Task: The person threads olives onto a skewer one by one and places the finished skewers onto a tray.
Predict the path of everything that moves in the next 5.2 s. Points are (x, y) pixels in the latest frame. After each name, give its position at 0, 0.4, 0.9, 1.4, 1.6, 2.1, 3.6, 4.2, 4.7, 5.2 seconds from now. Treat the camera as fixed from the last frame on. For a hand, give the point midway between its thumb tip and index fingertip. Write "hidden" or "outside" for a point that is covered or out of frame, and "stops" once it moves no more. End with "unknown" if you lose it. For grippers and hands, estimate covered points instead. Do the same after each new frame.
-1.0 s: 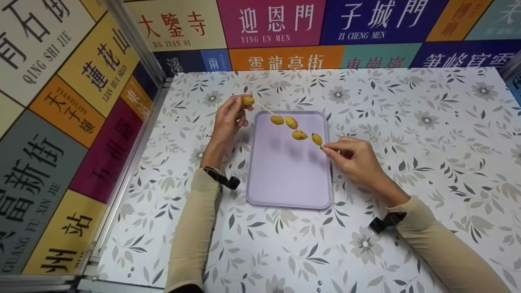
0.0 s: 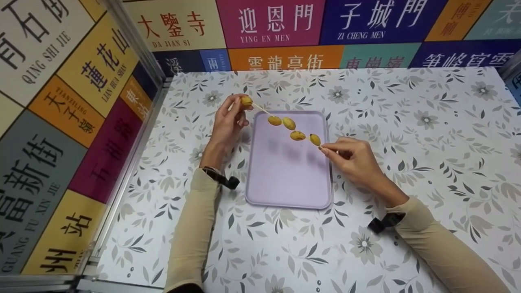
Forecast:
yellow-green olive: (246, 101) (248, 102) (248, 103) (247, 104) (250, 104) (256, 104) (268, 107) stops
left hand: (249, 95) (251, 95) (251, 97) (250, 97) (253, 97) (258, 99) (269, 101) stops
right hand: (326, 147) (326, 147) (327, 148) (325, 148) (325, 148) (326, 148) (323, 151) (320, 157) (312, 171) (308, 172)

